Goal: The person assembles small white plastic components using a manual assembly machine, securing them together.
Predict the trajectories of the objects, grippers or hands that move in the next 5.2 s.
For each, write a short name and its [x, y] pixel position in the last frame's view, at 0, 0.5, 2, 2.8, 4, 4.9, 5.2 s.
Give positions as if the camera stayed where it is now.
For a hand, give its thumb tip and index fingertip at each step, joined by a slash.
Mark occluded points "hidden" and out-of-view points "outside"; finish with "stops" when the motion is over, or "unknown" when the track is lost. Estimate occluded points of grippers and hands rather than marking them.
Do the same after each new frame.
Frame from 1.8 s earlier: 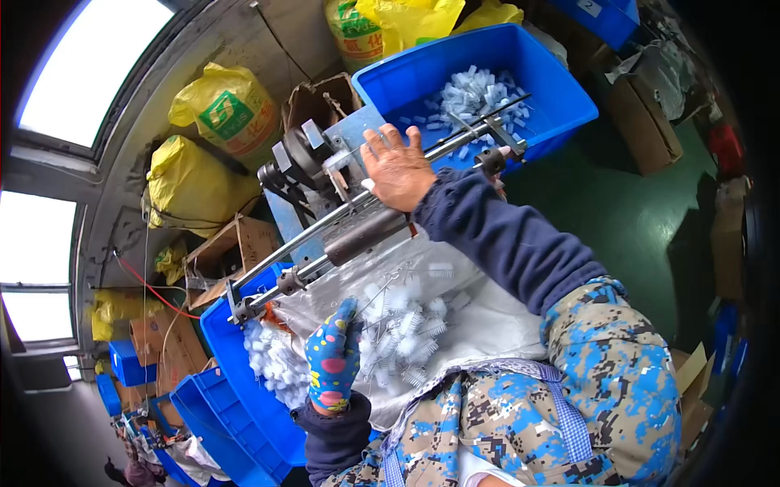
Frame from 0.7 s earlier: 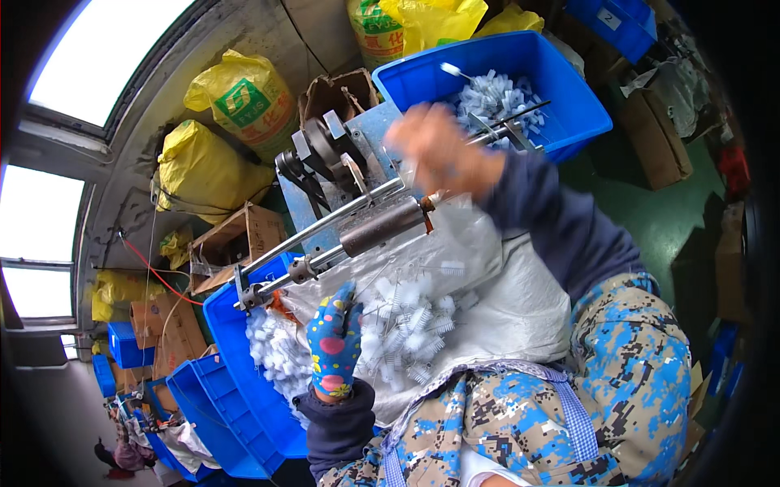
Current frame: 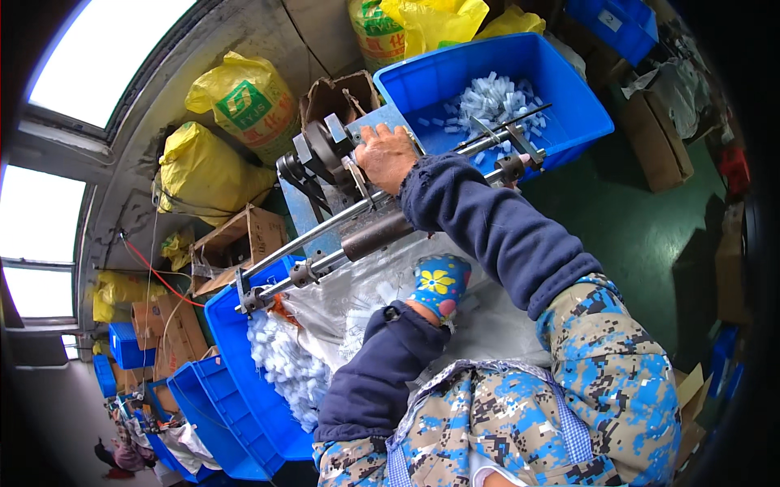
white bristle brush on wire stem: hidden [385, 289] [377, 286] [351, 159] [351, 160] [343, 168] [364, 147]
left hand: [459, 273]/[456, 274] [389, 301]/[385, 276] [370, 301]/[361, 279] [373, 315]/[360, 290] [378, 321]/[366, 295] [367, 333]/[354, 307] [373, 321]/[367, 297]
right hand: [369, 161]/[370, 156] [373, 161]/[370, 156] [388, 232]/[389, 218] [370, 161]/[369, 158] [372, 160]/[371, 158] [374, 178]/[365, 154] [402, 136]/[394, 125]

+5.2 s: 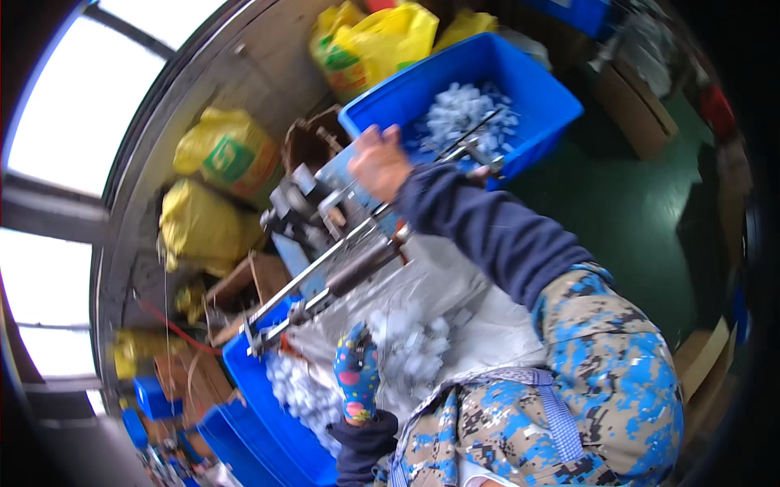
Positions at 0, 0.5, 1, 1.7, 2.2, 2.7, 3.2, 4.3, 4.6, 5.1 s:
white bristle brush on wire stem: [334, 195] [353, 130] [439, 107] [530, 95] [413, 431] [413, 486] hidden hidden hidden hidden
white bristle brush on wire stem: hidden hidden hidden hidden hidden hidden hidden [388, 302] [329, 205] [328, 207]
left hand: [372, 350]/[361, 329] [343, 363]/[338, 345] [314, 383]/[311, 370] [314, 397]/[308, 388] [403, 430]/[390, 415] [421, 484]/outside [315, 457]/[304, 451] [354, 372]/[347, 359] [358, 363]/[356, 352] [361, 362]/[358, 349]
right hand: [366, 177]/[358, 168] [382, 120]/[387, 112] [533, 139]/[528, 136] [544, 120]/[539, 119] [440, 424]/[413, 440] [427, 410]/[405, 411] [463, 330]/[426, 330] [412, 300]/[400, 296] [348, 200]/[347, 199] [344, 205]/[344, 201]

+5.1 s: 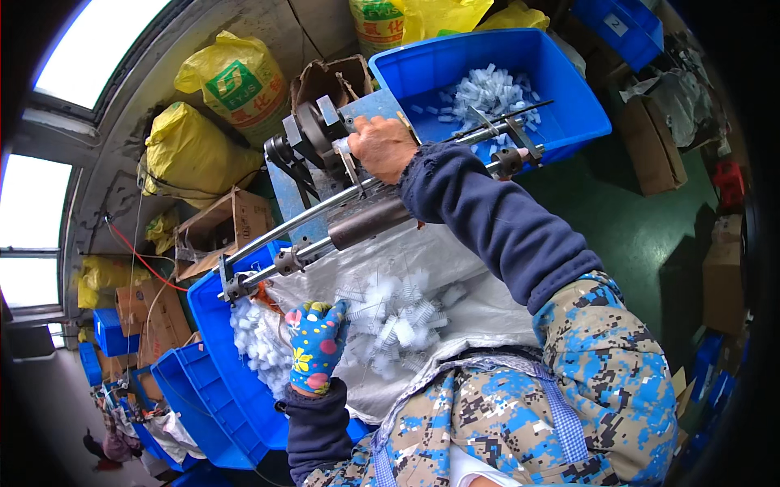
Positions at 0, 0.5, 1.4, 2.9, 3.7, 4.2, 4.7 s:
white bristle brush on wire stem: [344, 145] [350, 144] [356, 133] hidden hidden hidden hidden
white bristle brush on wire stem: [356, 300] [360, 311] [344, 313] [346, 142] [351, 141] hidden hidden
white bristle brush on wire stem: hidden hidden hidden hidden [313, 301] [320, 289] [339, 144]
left hand: [343, 325]/[344, 309] [344, 330]/[342, 309] [333, 328]/[329, 314] [352, 319]/[354, 281] [316, 309]/[294, 282] [312, 296]/[292, 276] [376, 299]/[381, 279]
right hand: [362, 147]/[362, 143] [378, 168]/[374, 130] [402, 121]/[396, 121] [365, 143]/[362, 124] [394, 150]/[385, 122] [418, 146]/[407, 121] [356, 147]/[351, 143]

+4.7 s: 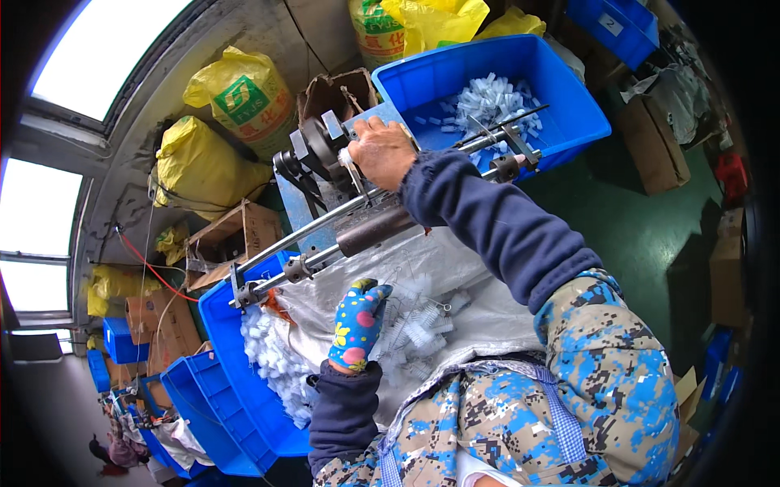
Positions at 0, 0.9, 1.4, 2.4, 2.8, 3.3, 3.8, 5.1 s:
white bristle brush on wire stem: [403, 290] [378, 292] [382, 291] [380, 294] [368, 293] [348, 156] [348, 158] [360, 150]
left hand: [383, 304]/[388, 285] [358, 319]/[354, 297] [361, 318]/[359, 295] [354, 303]/[353, 282] [360, 289]/[349, 265] [408, 317]/[407, 302] [344, 310]/[347, 289] [337, 312]/[338, 292]
right hand: [362, 158]/[358, 155] [372, 159]/[371, 157] [374, 153]/[373, 142] [398, 135]/[391, 125] [379, 279]/[347, 252] [365, 161]/[362, 157] [366, 161]/[361, 157] [394, 137]/[390, 132]

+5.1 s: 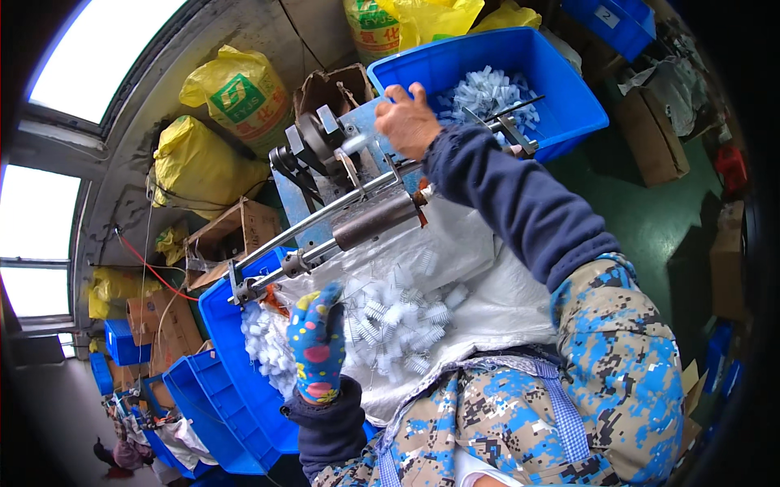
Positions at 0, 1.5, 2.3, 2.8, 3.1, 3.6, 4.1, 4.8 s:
white bristle brush on wire stem: [355, 292] [344, 151] [332, 158] [352, 146] [420, 70] hidden hidden hidden
white bristle brush on wire stem: hidden [314, 300] [333, 294] [337, 288] [306, 297] [347, 149] [346, 150] [357, 145]
white bristle brush on wire stem: hidden hidden hidden hidden hidden hidden [378, 288] [366, 278]
left hand: [335, 308]/[335, 288] [296, 307]/[281, 291] [317, 300]/[301, 282] [317, 288]/[307, 270] [288, 306]/[281, 287] [361, 321]/[350, 294] [350, 303]/[350, 287] [327, 308]/[320, 290]
right hand: [390, 130]/[385, 125] [362, 154]/[360, 151] [360, 179]/[354, 144] [391, 129]/[386, 111] [434, 83]/[437, 75] [369, 149]/[363, 147] [366, 151]/[366, 149] [387, 159]/[383, 127]

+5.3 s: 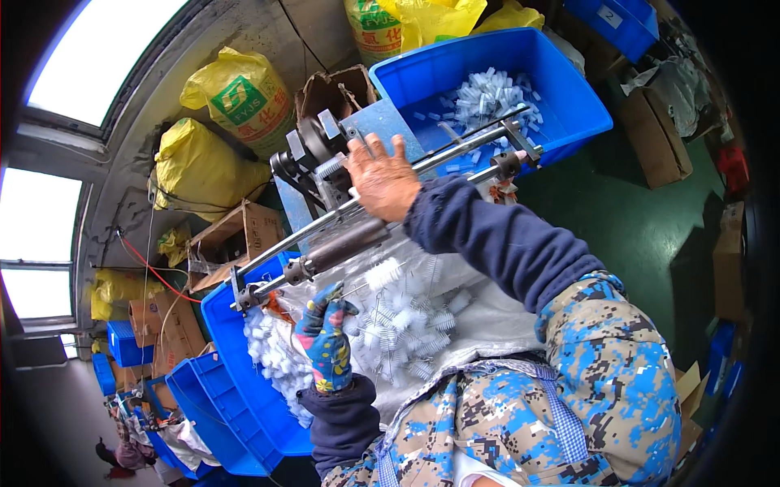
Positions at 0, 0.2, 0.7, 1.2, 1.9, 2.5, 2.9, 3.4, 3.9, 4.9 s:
white bristle brush on wire stem: [331, 167] [351, 153] [456, 73] hidden hidden hidden hidden hidden hidden hidden
white bristle brush on wire stem: [381, 274] [360, 275] [339, 266] [373, 151] [345, 156] [342, 158] [354, 150] [330, 168] [367, 129] hidden
white bristle brush on wire stem: [352, 325] [344, 327] [340, 323] [367, 313] [369, 312] [371, 311] [356, 317] [361, 311] [337, 307] [344, 154]
left hand: [336, 305]/[331, 287] [328, 308]/[327, 288] [325, 305]/[333, 294] [358, 301]/[348, 282] [358, 300]/[344, 280] [361, 300]/[347, 280] [341, 306]/[329, 288] [344, 304]/[330, 283] [327, 307]/[305, 282] [395, 282]/[398, 273]
right hand: [362, 184]/[354, 151] [392, 158]/[385, 131] [420, 132]/[416, 108] [379, 158]/[364, 146] [366, 160]/[360, 154] [364, 159]/[356, 155] [385, 170]/[383, 135] [359, 185]/[352, 154] [412, 118]/[405, 117] [362, 162]/[361, 155]

